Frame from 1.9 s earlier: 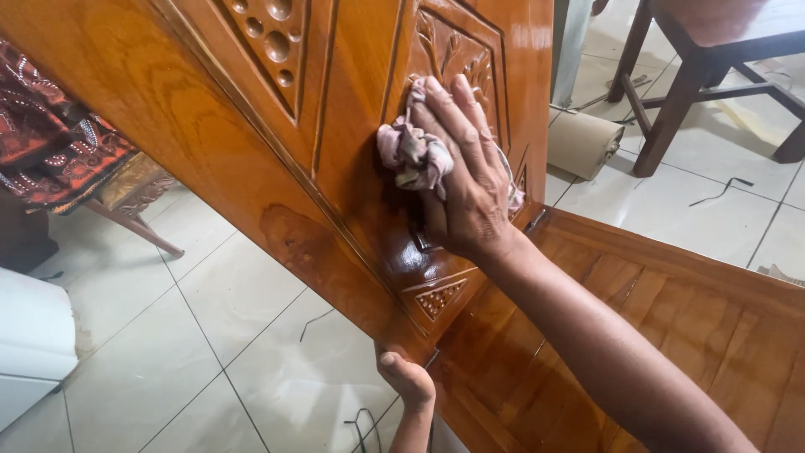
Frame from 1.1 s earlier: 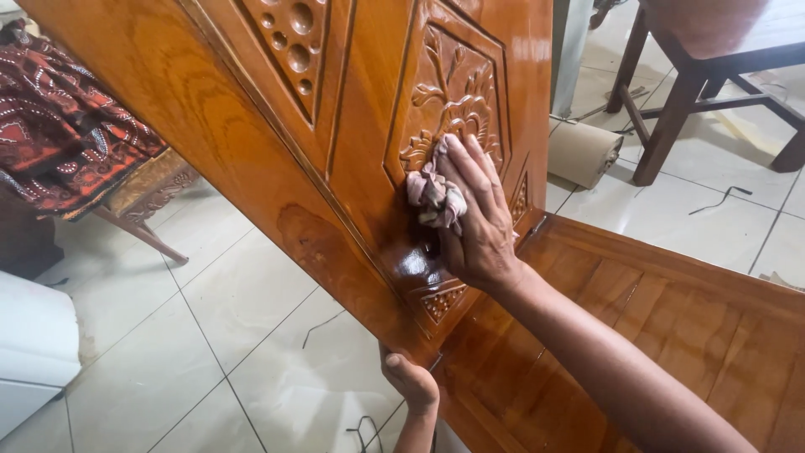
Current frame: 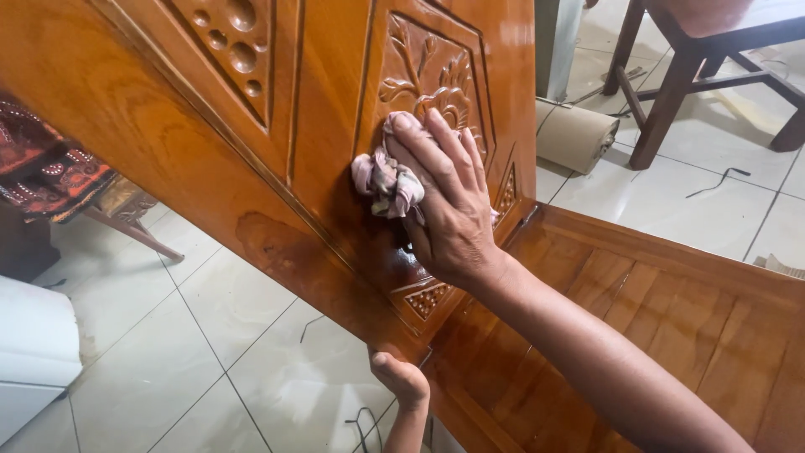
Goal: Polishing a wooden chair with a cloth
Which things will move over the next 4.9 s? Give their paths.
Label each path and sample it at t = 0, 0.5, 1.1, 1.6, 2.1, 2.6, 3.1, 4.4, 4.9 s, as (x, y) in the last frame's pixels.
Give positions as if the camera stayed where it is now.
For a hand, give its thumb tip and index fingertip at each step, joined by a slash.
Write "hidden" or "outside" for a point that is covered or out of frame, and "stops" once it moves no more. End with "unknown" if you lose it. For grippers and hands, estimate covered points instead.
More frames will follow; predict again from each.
pink crumpled cloth: (392, 180) (414, 175) (385, 160) (377, 190) (403, 129) (390, 109) (389, 134) (412, 99) (416, 115)
left hand: (376, 358)/(387, 322) (375, 359)/(399, 344) (375, 363)/(382, 325) (373, 363)/(378, 323) (377, 363)/(385, 325) (377, 366)/(393, 341) (376, 364)/(395, 337) (375, 365)/(397, 343) (375, 365)/(384, 325)
right hand: (399, 194)/(393, 140) (410, 190)/(412, 140) (388, 180)/(387, 126) (379, 203)/(374, 142) (402, 151)/(401, 89) (393, 136)/(390, 75) (389, 150)/(384, 88) (410, 125)/(410, 64) (418, 128)/(410, 77)

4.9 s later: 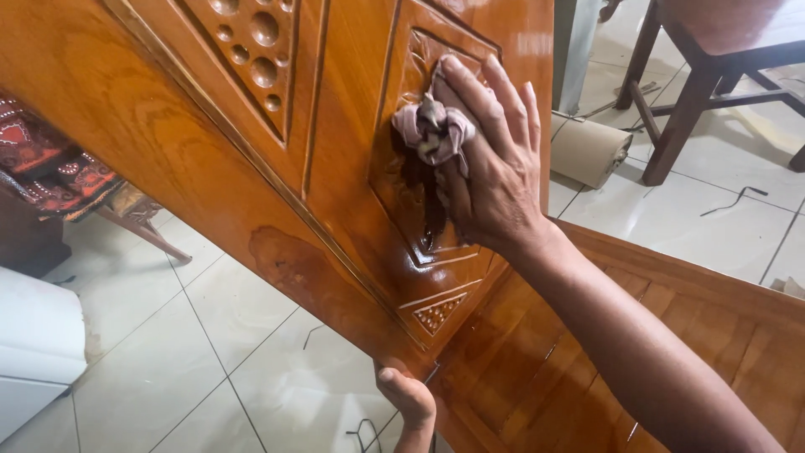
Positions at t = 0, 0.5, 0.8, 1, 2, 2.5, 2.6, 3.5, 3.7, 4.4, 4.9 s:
pink crumpled cloth: (435, 128) (443, 120) (450, 115) (441, 146) (457, 185) (487, 156) (488, 147) (480, 244) (482, 295) (527, 416) (705, 350)
carved glossy wooden chair: (473, 277) (473, 280) (472, 280) (471, 279) (473, 276) (471, 279) (471, 280) (473, 273) (477, 280) (494, 303) (498, 305)
left hand: (382, 376)/(391, 336) (382, 380)/(393, 337) (379, 379)/(385, 335) (380, 379)/(395, 343) (380, 375)/(403, 372) (379, 375)/(401, 356) (380, 378)/(391, 344) (381, 372)/(396, 379) (386, 374)/(405, 372) (429, 390)/(397, 369) (503, 444)/(461, 410)
right hand: (437, 142)/(431, 91) (443, 138)/(448, 84) (451, 132)/(448, 90) (439, 166)/(448, 109) (457, 197)/(461, 148) (486, 168)/(492, 124) (488, 163)/(492, 119) (476, 252)/(482, 219) (480, 312)/(483, 266) (533, 443)/(515, 401) (698, 373)/(709, 325)

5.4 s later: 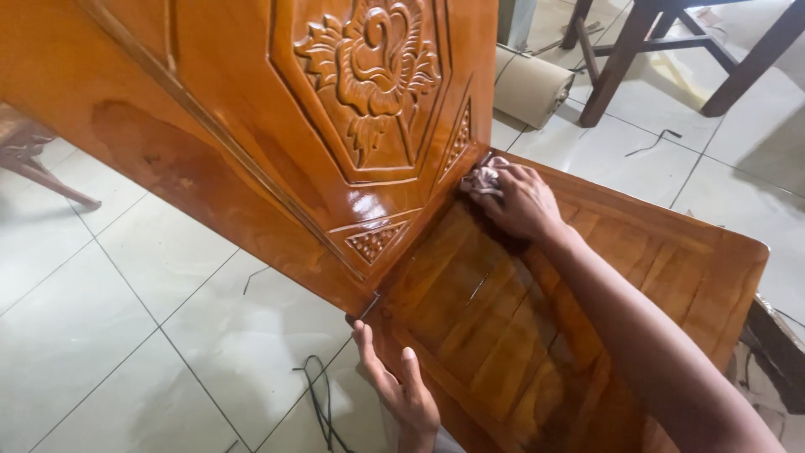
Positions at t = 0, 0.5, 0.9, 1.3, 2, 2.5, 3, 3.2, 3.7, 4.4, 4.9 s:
pink crumpled cloth: (484, 180) (385, 307) (421, 365) outside outside (666, 446) (649, 430) (648, 432) (645, 425) outside outside
carved glossy wooden chair: (421, 220) (420, 221) (422, 227) (450, 242) (462, 251) (468, 246) (468, 228) (466, 224) (461, 216) (465, 231) (467, 259)
left hand: (406, 355)/(366, 328) (398, 359)/(357, 335) (402, 385)/(376, 354) (538, 422)/(531, 380) (579, 437)/(594, 380) (599, 446)/(590, 372) (592, 437)/(584, 364) (587, 437)/(578, 364) (585, 440)/(573, 366) (578, 424)/(583, 369) (585, 444)/(590, 392)
right hand: (481, 197)/(492, 175) (393, 323)/(384, 286) (436, 409)/(409, 369) outside outside outside/(654, 435) outside/(637, 423) (622, 451)/(636, 421) (632, 434)/(631, 417) outside outside

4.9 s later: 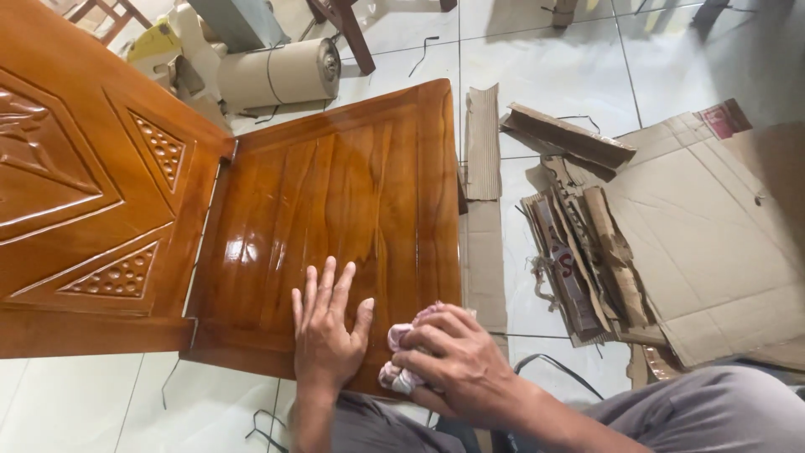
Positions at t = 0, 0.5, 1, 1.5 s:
pink crumpled cloth: (407, 354) (436, 346) (537, 359) (559, 352)
left hand: (368, 304)/(350, 266) (370, 310)/(350, 279) (479, 399)/(464, 353) (491, 251)/(489, 224)
right hand: (408, 383)/(394, 359) (435, 373)/(430, 346) (533, 369)/(539, 347) (554, 361)/(558, 343)

